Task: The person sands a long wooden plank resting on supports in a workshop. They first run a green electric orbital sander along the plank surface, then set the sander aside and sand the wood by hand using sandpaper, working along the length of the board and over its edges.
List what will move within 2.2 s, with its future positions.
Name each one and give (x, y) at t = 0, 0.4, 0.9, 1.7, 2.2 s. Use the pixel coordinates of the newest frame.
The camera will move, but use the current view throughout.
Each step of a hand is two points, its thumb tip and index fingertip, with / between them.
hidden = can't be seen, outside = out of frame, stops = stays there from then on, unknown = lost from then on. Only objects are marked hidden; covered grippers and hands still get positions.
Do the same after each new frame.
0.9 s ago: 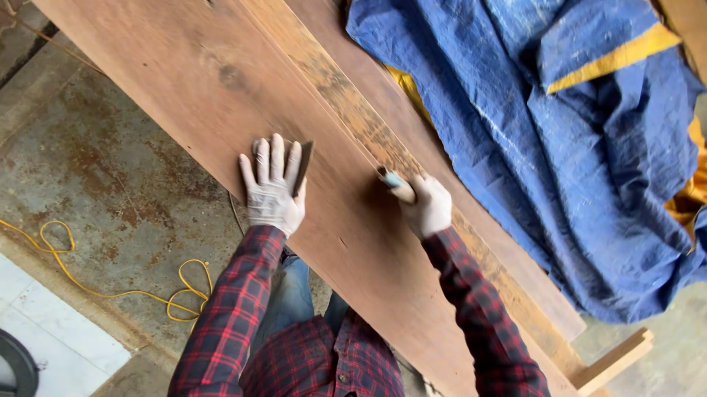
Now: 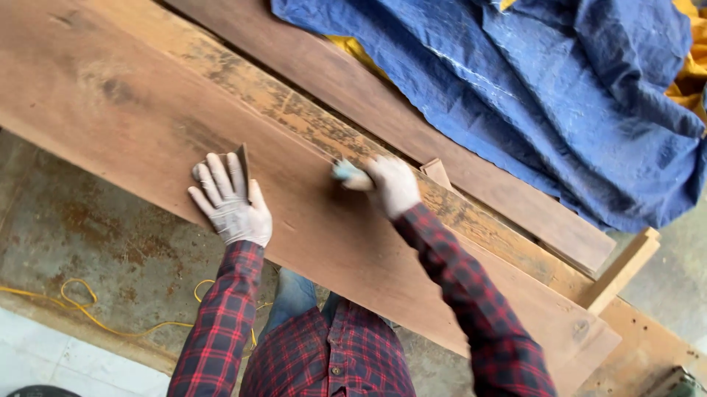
rolled blue-and-tan sandpaper: (352, 175) (466, 253) (467, 247) (544, 308) (526, 288)
flat brown sandpaper piece: (243, 167) (243, 165) (240, 163) (269, 186) (361, 234)
left hand: (255, 180)/(229, 153) (254, 177)/(230, 150) (252, 178)/(227, 152) (281, 198)/(259, 168) (365, 248)/(351, 222)
right hand: (365, 180)/(368, 175) (468, 259)/(471, 250) (476, 256)/(476, 244) (547, 312)/(552, 313) (537, 298)/(534, 292)

